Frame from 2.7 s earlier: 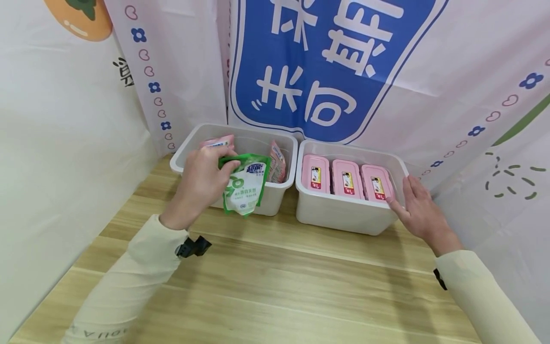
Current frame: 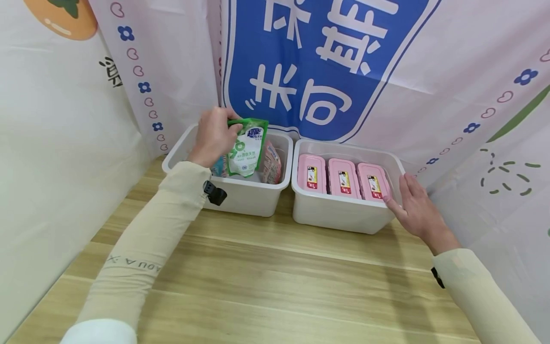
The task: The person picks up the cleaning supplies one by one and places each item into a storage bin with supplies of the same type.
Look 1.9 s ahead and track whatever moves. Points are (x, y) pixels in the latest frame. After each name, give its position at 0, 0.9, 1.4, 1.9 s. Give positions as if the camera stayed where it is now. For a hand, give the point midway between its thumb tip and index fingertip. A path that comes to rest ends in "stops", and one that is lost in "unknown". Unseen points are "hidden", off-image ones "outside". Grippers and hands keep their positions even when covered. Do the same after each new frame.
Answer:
green and white detergent pouch: (247, 147) (247, 157) (249, 161) (251, 165)
left hand: (234, 124) (235, 136) (237, 142) (239, 149)

